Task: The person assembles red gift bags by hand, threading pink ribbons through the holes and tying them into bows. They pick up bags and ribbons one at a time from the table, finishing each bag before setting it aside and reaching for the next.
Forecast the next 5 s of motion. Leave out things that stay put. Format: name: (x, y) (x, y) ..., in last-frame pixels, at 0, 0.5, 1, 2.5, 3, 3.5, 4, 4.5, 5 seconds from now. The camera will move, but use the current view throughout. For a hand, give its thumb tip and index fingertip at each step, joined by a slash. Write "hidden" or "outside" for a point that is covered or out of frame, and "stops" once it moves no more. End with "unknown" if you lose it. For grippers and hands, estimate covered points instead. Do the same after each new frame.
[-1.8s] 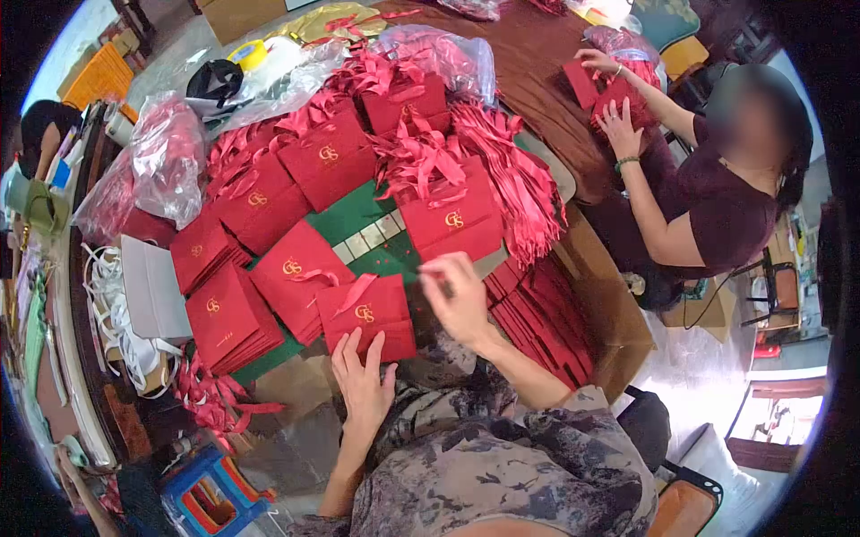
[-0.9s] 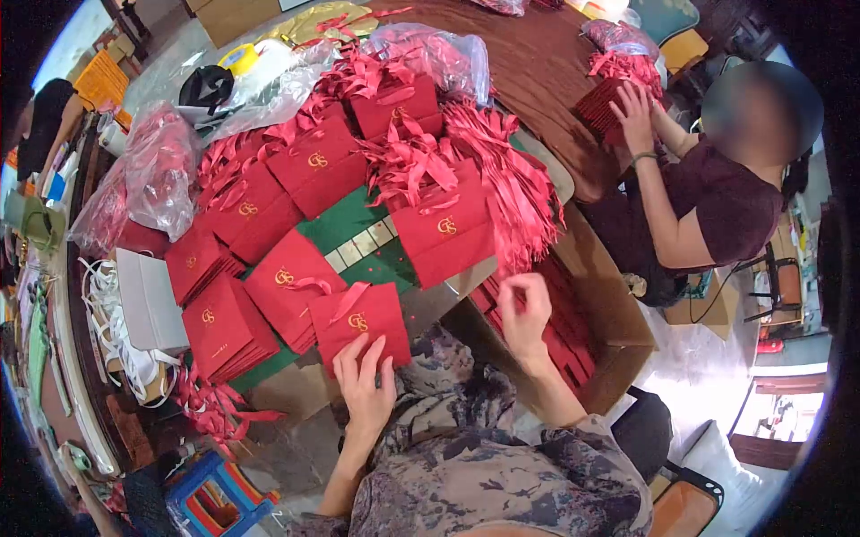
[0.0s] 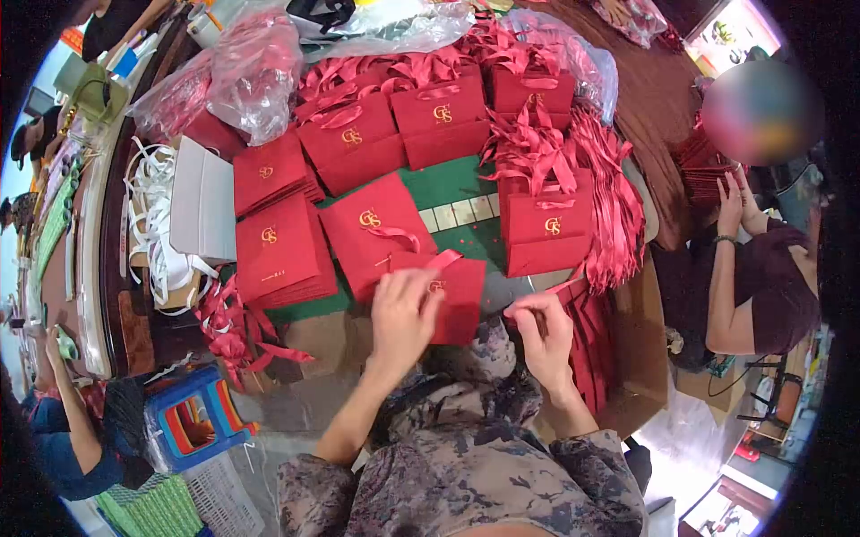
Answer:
red gift bag with gold logo: (443, 298) (441, 299) (453, 301) (467, 311) (470, 316) (455, 313) (458, 313) (448, 317) (445, 316)
pink ribbon: (548, 294) (549, 310) (547, 307) (471, 282) (468, 289) (472, 301) (487, 311) (464, 297) (468, 301)
left hand: (441, 296)/(434, 275) (423, 242)/(422, 234) (453, 268)/(450, 253) (459, 292)/(456, 282) (468, 305)/(465, 298) (447, 295)/(437, 289) (453, 280)/(449, 267) (443, 296)/(452, 281) (466, 312)/(465, 284)
right hand: (516, 312)/(517, 306) (480, 290)/(477, 281) (474, 283)/(476, 276) (483, 281)/(486, 273) (472, 289)/(472, 286) (485, 272)/(486, 264) (503, 328)/(508, 327) (471, 309)/(475, 299) (480, 303)/(476, 291)

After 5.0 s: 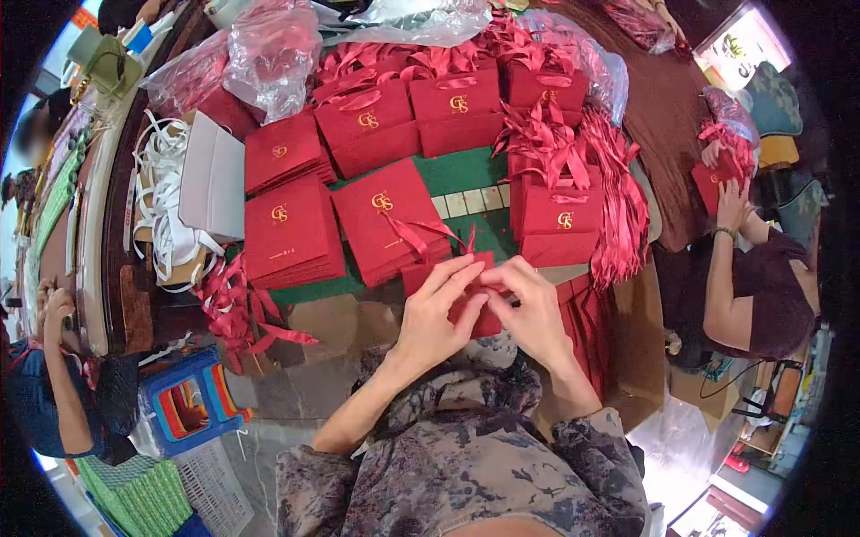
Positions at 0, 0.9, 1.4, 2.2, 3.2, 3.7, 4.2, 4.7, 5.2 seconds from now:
red gift bag with gold logo: (457, 298) (443, 301) (443, 300) (452, 296) (459, 311) (462, 313) (461, 314) (470, 317) (470, 312)
pink ribbon: (480, 285) (449, 319) (445, 326) (435, 292) (457, 324) (461, 327) (464, 329) (469, 322) (471, 321)
left hand: (477, 296)/(478, 267) (416, 278)/(415, 263) (420, 280)/(424, 274) (422, 281)/(423, 276) (442, 301)/(442, 293) (440, 297)/(442, 292) (440, 293)/(443, 287) (448, 289)/(440, 282) (451, 267)/(443, 267)
right hand: (491, 288)/(488, 275) (448, 286)/(450, 279) (443, 286)/(451, 282) (440, 286)/(449, 283) (452, 286)/(456, 281) (449, 288)/(453, 285) (450, 283)/(450, 280) (455, 250)/(452, 253) (492, 247)/(497, 242)

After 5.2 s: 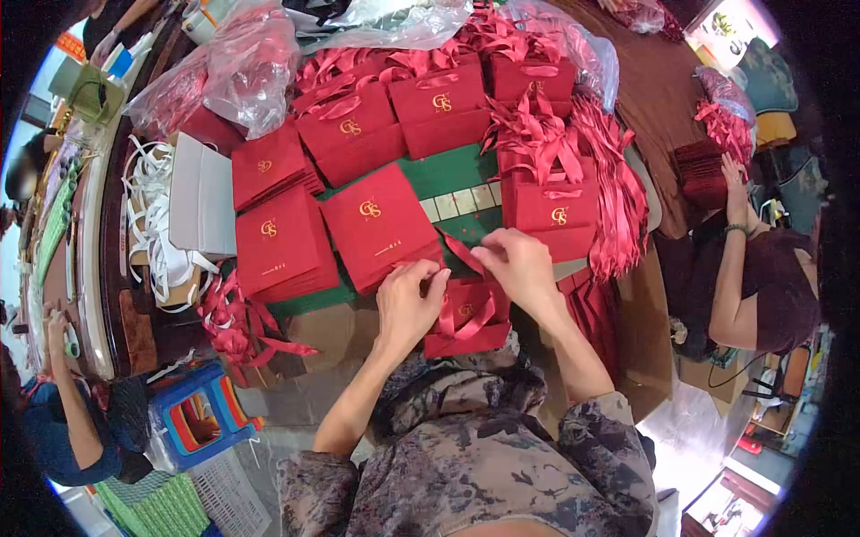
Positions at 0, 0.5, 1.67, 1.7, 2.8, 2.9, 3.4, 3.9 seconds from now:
red gift bag with gold logo: (465, 317) (469, 313) (464, 333) (464, 332) (548, 218) (547, 208) (548, 203) (550, 211)
pink ribbon: (468, 325) (470, 322) (466, 245) (467, 242) (545, 168) (543, 159) (539, 152) (535, 159)
left hand: (443, 272)/(436, 272) (462, 270)/(456, 270) (445, 326)/(445, 307) (446, 326)/(445, 307) (529, 257)/(503, 212) (530, 248)/(501, 202) (544, 203)/(521, 164) (545, 209)/(524, 184)
right hand: (484, 249)/(490, 242) (473, 259)/(471, 255) (487, 196)/(486, 197) (486, 195)/(485, 195) (565, 247)/(597, 229) (563, 236)/(596, 217) (562, 231)/(595, 212) (559, 236)/(602, 219)

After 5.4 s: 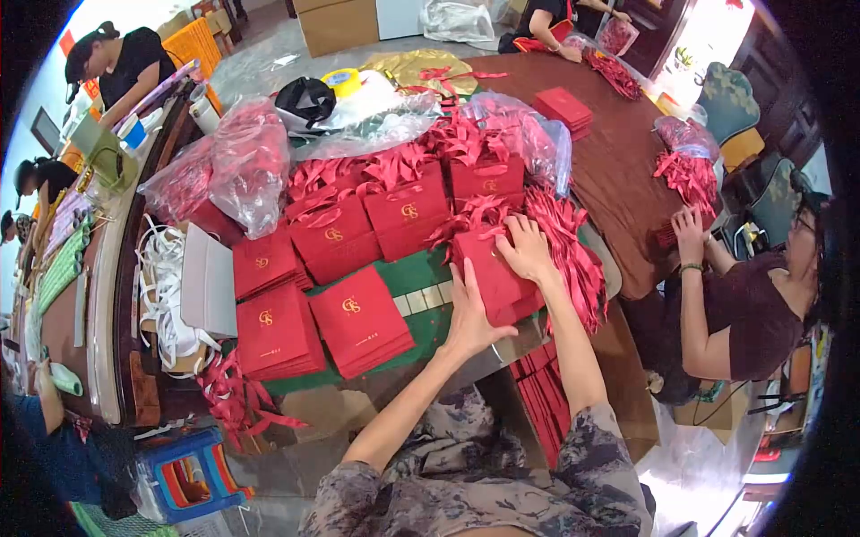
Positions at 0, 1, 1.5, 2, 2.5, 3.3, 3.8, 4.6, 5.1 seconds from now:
red gift bag with gold logo: (359, 317) (359, 317) (359, 317) (359, 317) (359, 317) (374, 309) (426, 349) (433, 347) (433, 349)
left hand: (513, 330)/(461, 259) (512, 319)/(471, 263) (510, 304)/(491, 246) (510, 306)/(488, 247) (475, 340)/(461, 289) (396, 380)/(376, 357) (395, 395)/(383, 386) (463, 382)/(473, 364) (498, 380)/(499, 373)
right hand: (498, 239)/(509, 219) (495, 238)/(513, 212) (507, 242)/(513, 221) (511, 237)/(518, 216) (520, 290)/(517, 277) (410, 324)/(425, 317) (480, 363)/(491, 356) (506, 371)/(510, 365) (505, 377)/(510, 372)

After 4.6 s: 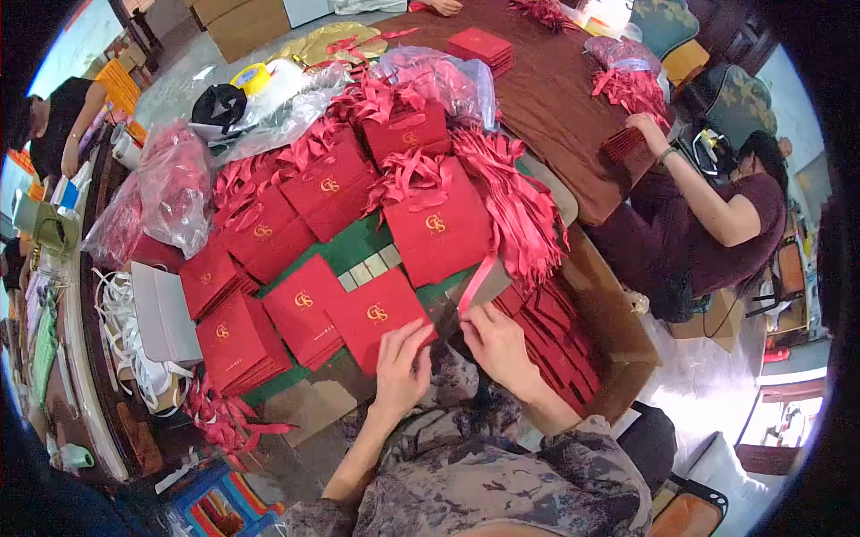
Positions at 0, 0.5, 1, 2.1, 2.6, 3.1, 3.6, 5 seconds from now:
red gift bag with gold logo: (380, 318) (380, 320) (387, 317) (394, 357) (399, 357) (397, 361) (399, 361) (395, 375)
pink ribbon: (477, 282) (483, 283) (479, 339) (429, 342) (425, 341) (397, 329) (422, 344) (382, 327)
left hand: (424, 348)/(426, 327) (460, 337)/(460, 330) (370, 315)/(368, 305) (388, 347)/(375, 328) (392, 344)/(386, 329) (387, 346)/(387, 332) (388, 347)/(383, 334) (385, 358)/(372, 356)
right hand: (467, 325)/(469, 318) (464, 333)/(468, 327) (464, 379)/(458, 378) (413, 337)/(411, 329) (407, 333)/(407, 326) (402, 337)/(403, 330) (403, 339)/(406, 332) (390, 310)/(392, 304)

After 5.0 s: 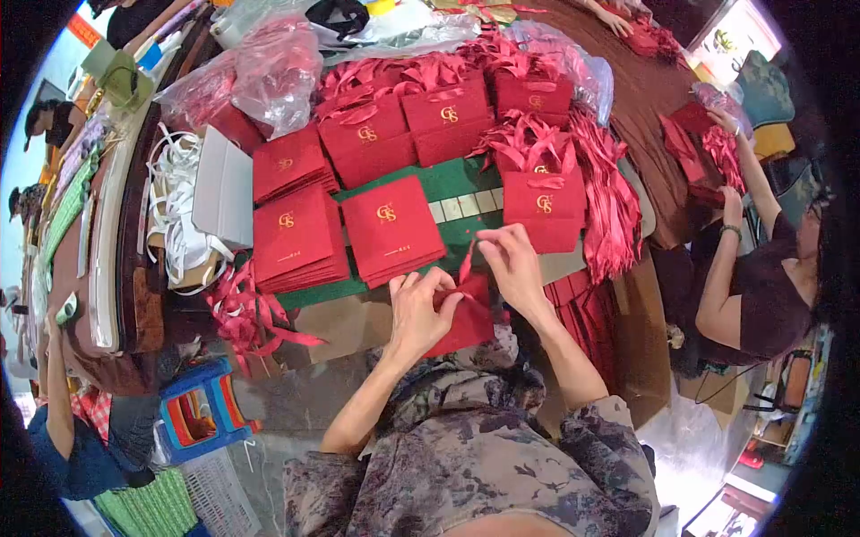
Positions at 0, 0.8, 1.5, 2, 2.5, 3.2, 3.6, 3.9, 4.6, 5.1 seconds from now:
red gift bag with gold logo: (460, 317) (444, 311) (424, 306) (430, 310) (430, 312) (439, 316) (437, 314) (438, 310) (444, 302) (450, 299)
pink ribbon: (466, 263) (480, 276) (460, 283) (441, 275) (472, 281) (483, 286) (482, 287) (481, 284) (474, 280) (492, 286)
left hand: (457, 295)/(447, 288) (446, 284)/(445, 263) (469, 295)/(468, 287) (391, 300)/(378, 282) (403, 300)/(387, 278) (408, 304)/(407, 296) (410, 298)/(411, 295) (410, 298)/(410, 295) (411, 297)/(410, 288) (419, 301)/(417, 292)
right hand: (481, 248)/(484, 244) (502, 290)/(508, 289) (473, 289)/(476, 279) (441, 291)/(434, 282) (432, 296)/(434, 290) (437, 307)/(441, 299) (433, 304)/(438, 299) (429, 302)/(437, 297) (428, 300)/(434, 293) (435, 294)/(440, 286)

